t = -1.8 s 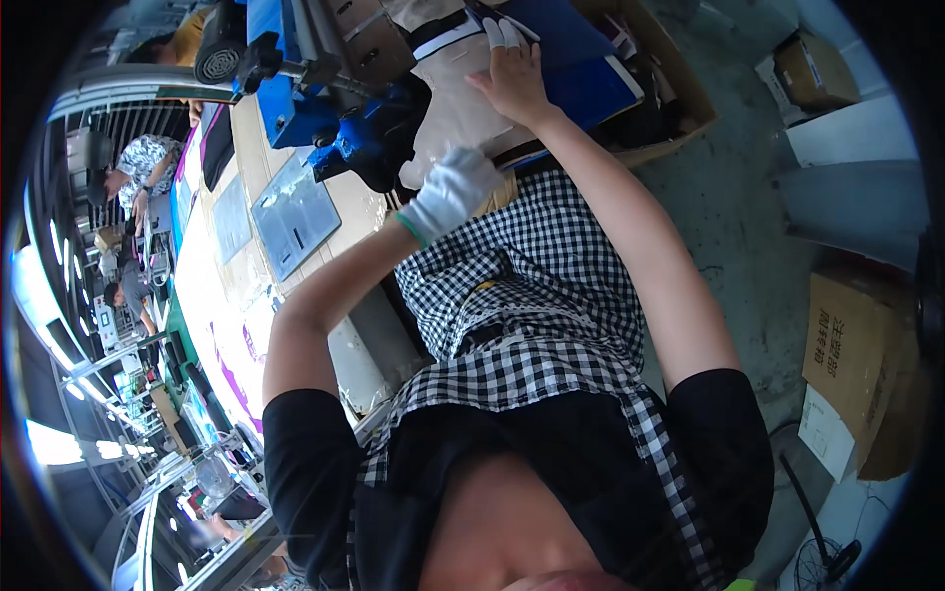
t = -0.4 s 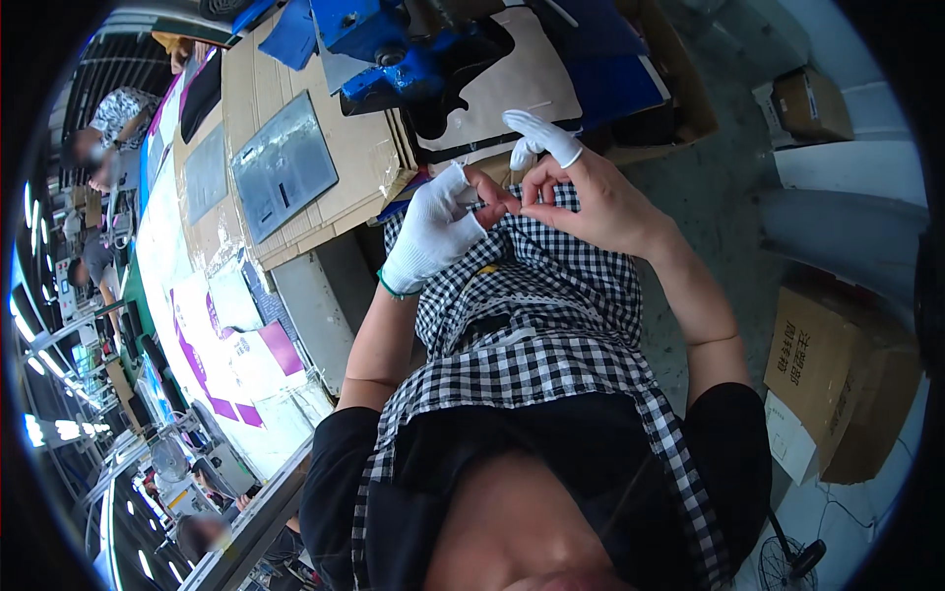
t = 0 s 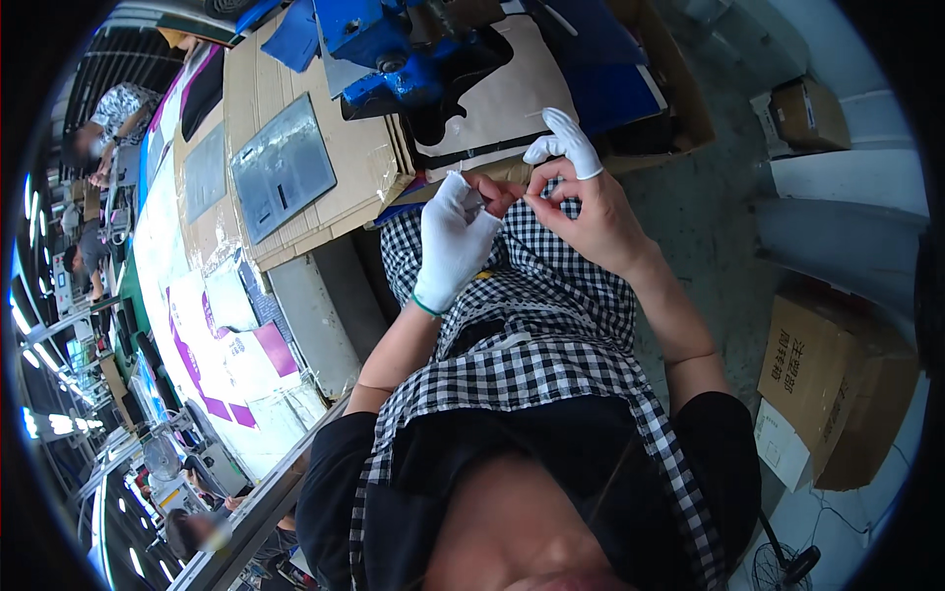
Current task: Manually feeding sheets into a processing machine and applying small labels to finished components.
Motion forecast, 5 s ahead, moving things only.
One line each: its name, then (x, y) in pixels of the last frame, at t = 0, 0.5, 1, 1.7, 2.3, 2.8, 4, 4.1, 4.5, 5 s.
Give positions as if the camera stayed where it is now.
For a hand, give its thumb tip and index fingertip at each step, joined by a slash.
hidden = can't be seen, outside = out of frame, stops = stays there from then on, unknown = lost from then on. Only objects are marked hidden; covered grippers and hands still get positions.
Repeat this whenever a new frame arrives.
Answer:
dark gray slotted sheet: hidden hidden hidden (256, 133) (256, 133) (256, 133) (255, 150) (257, 149) (218, 164) hidden
left hand: (504, 201)/(491, 196) (509, 194)/(494, 186) (523, 209)/(513, 200) (535, 218)/(529, 210) (538, 222)/(534, 215) (542, 218)/(545, 213) (223, 181)/(228, 180) (226, 179)/(232, 177) (183, 196)/(180, 186) unknown
right hand: (533, 204)/(545, 126) (572, 189)/(591, 106) (687, 155)/(709, 109) (741, 169)/(757, 129) (734, 145)/(763, 120) (787, 128)/(811, 127) outside outside outside unknown

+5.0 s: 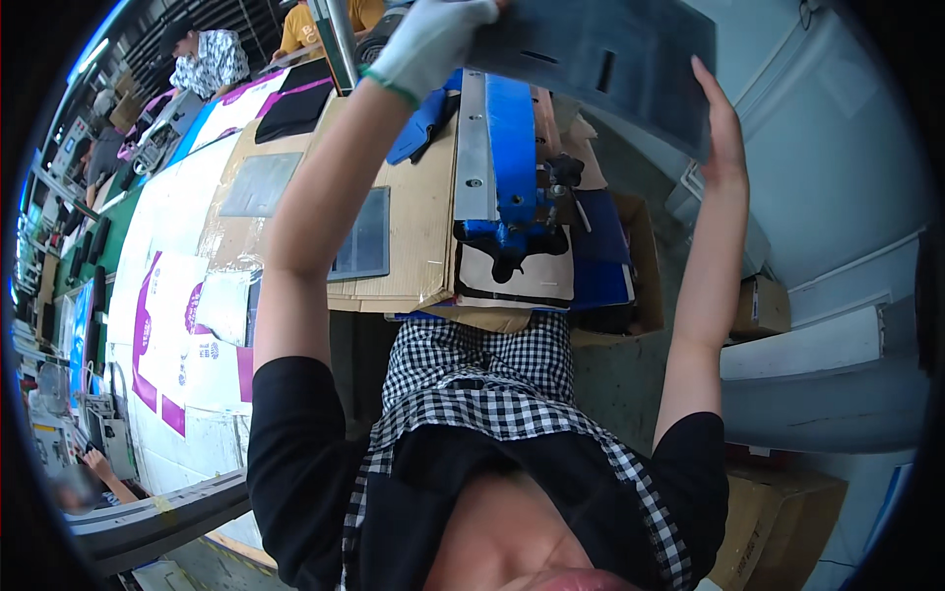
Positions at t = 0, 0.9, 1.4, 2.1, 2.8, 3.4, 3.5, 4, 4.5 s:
dark gray slotted sheet: (598, 62) (582, 143) (448, 130) (579, 76) (520, 134) (383, 121) (301, 111) (178, 156) (178, 156)
dark gray slotted sheet with panels: (359, 233) (359, 233) (359, 233) (359, 233) (359, 233) (359, 233) (359, 233) (359, 233) (309, 239)
left hand: (490, 10)/(501, 13) (427, 95)/(429, 115) (413, 102)/(420, 118) (487, 25)/(499, 45) (444, 96)/(449, 123) (335, 108)/(345, 116) (253, 120)/(259, 119) (242, 141)/(232, 146) (338, 223)/(311, 197)
right hand: (701, 67)/(661, 63) (632, 130)/(606, 128) (615, 128)/(600, 127) (678, 94)/(652, 76) (614, 132)/(572, 134) (655, 173)/(626, 169) (664, 184)/(640, 177) (654, 199)/(633, 193) (675, 217)/(656, 208)

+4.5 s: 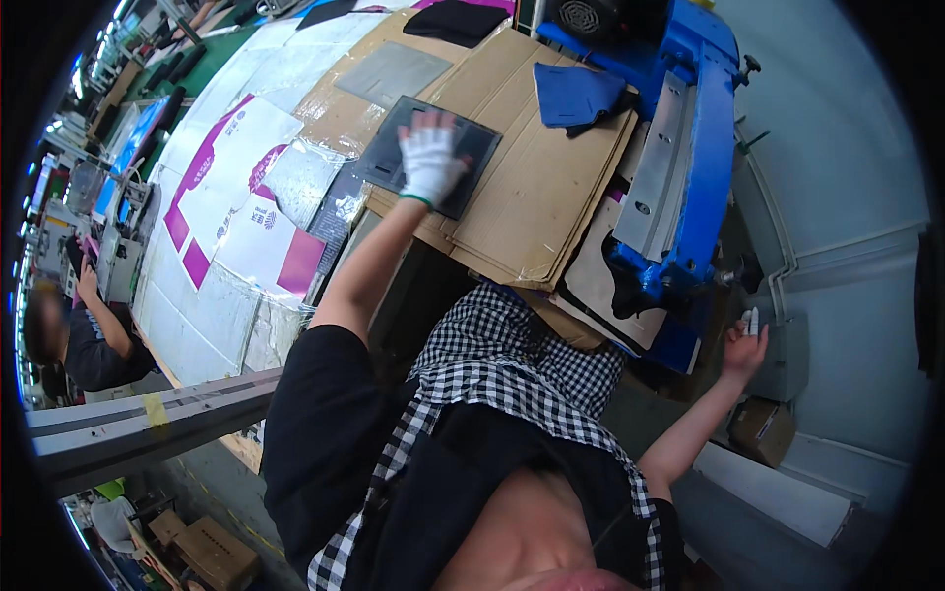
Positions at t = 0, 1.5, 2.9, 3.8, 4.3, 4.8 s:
dark gray slotted sheet with panels: (428, 157) (742, 233) (792, 213) (623, 126) (210, 44) (290, 85)
left hand: (464, 154)/(449, 115) (648, 66)/(644, 93) (704, 51)/(706, 83) (597, 84)/(597, 101) (212, 49)/(209, 64) (178, 124)/(183, 130)
right hand: (762, 327)/(752, 308) (779, 256)/(769, 236) (837, 270)/(835, 244) (803, 218)/(774, 187) (731, 216)/(745, 177) (719, 222)/(735, 184)

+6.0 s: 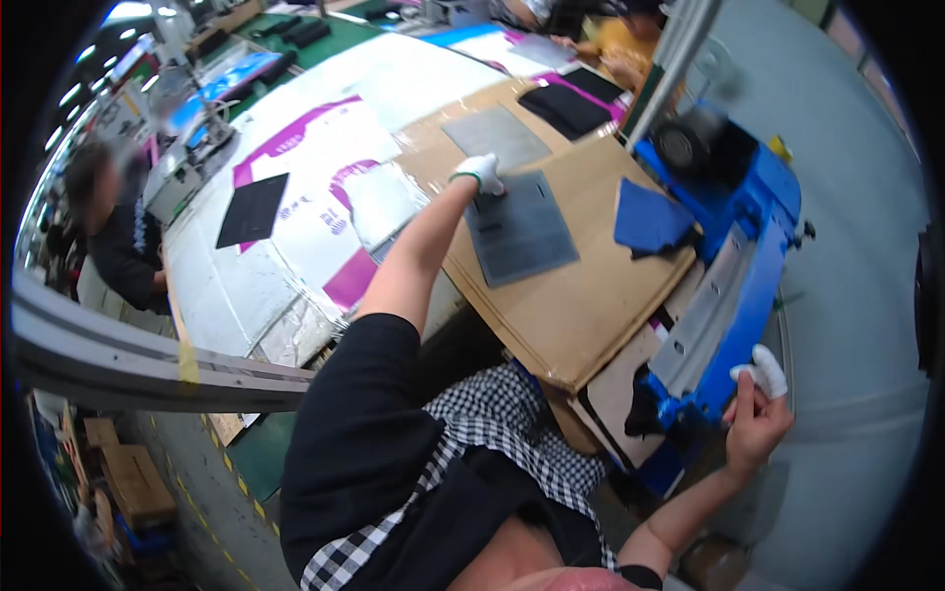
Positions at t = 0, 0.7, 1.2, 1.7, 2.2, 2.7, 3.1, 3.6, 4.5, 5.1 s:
dark gray slotted sheet: (520, 228) (777, 228) (861, 398) (800, 387) (734, 333) (685, 252) (798, 292) (777, 370) (682, 240) (434, 61)
left hand: (500, 190)/(491, 168) (702, 109)/(704, 103) (841, 328)/(839, 318) (748, 193)/(744, 216) (703, 250)/(684, 262) (657, 167)/(649, 170) (775, 209)/(781, 221) (752, 214)/(748, 247) (670, 194)/(660, 198) (642, 112)/(632, 109)
right hand: (743, 375)/(758, 351) (840, 340)/(822, 305) (861, 468)/(869, 447) (826, 433)/(824, 418) (776, 367)/(760, 350) (777, 373)/(768, 361) (823, 386)/(812, 357) (805, 426)/(805, 406) (794, 379)/(795, 348) (777, 372)/(798, 352)

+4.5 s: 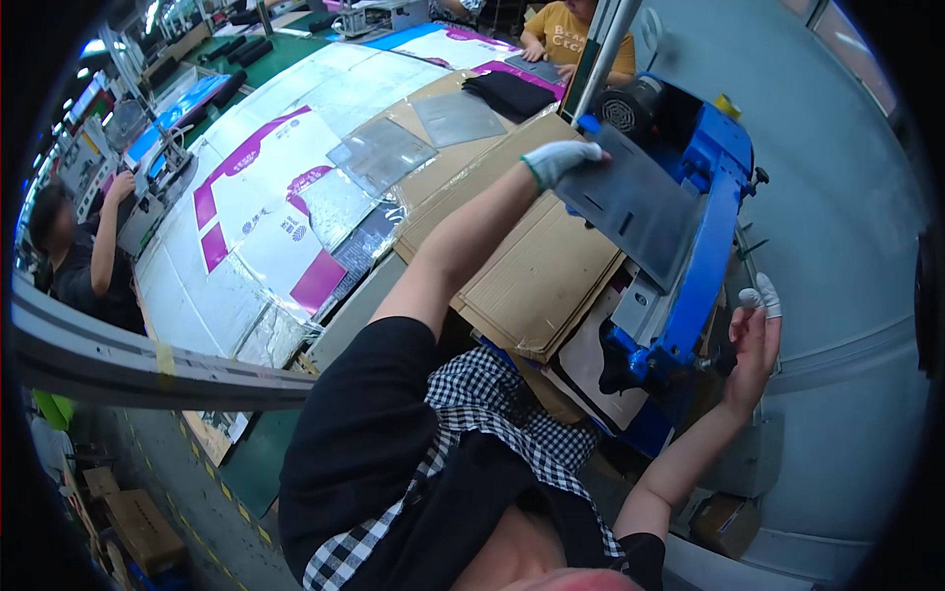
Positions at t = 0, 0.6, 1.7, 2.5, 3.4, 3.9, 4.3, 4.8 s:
dark gray slotted sheet: (628, 199) (365, 68) stops
dark gray slotted sheet: hidden hidden hidden hidden (533, 66) (533, 66) (485, 211) (476, 212)
left hand: (607, 156)/(600, 163) (568, 83)/(559, 82) (774, 483)/(797, 482) (779, 399)/(783, 376) (561, 300)/(560, 307) (563, 296)/(562, 305) (454, 162)/(444, 151) (425, 176)/(428, 165)
right hand: (762, 309)/(758, 280) (743, 306)/(761, 284) (692, 281)/(707, 270) (697, 306)/(710, 277) (718, 316)/(725, 294) (719, 306)/(727, 288) (722, 306)/(728, 288) (714, 301)/(718, 285)

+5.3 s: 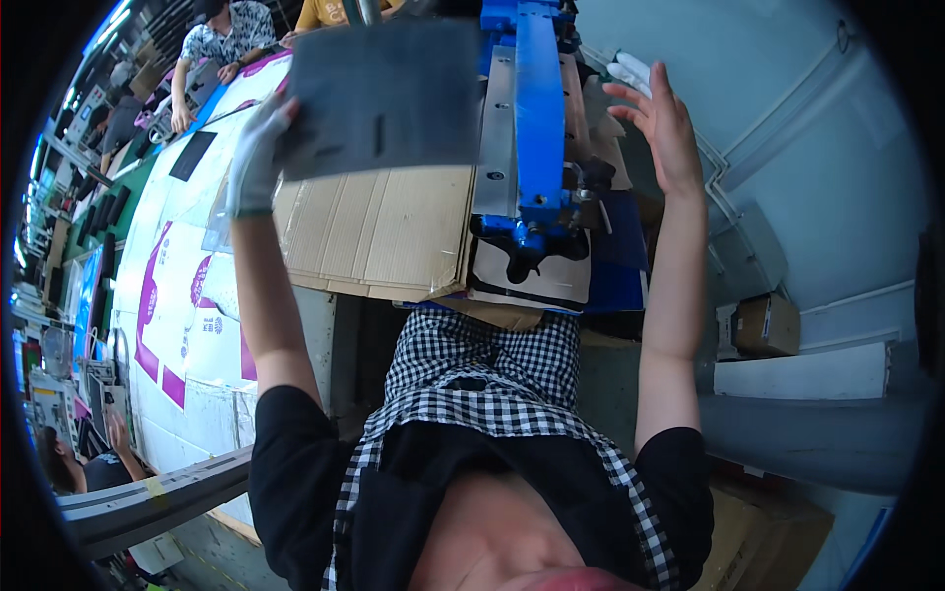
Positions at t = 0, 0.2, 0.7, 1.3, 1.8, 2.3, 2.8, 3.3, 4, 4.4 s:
dark gray slotted sheet: (384, 98) (573, 61) (668, 126) (521, 123) (415, 94) (652, 74) (618, 138) (468, 114) (93, 256) (154, 356)
left hand: (294, 103)/(296, 90) (479, 0)/(491, 11) (494, 20)/(499, 40) (465, 92)/(461, 112) (350, 71)/(356, 86) outside/(577, 18) (464, 47)/(484, 75) (448, 89)/(445, 106) (110, 258)/(110, 275) (280, 213)/(284, 214)
right hand: (660, 68)/(622, 62) (695, 58)/(651, 50) (739, 138)/(717, 126) (642, 135)/(621, 134) (656, 128)/(642, 126) (752, 120)/(724, 92) (669, 145)/(638, 131) (668, 134)/(630, 130) (545, 135)/(546, 101) (560, 142)/(566, 117)

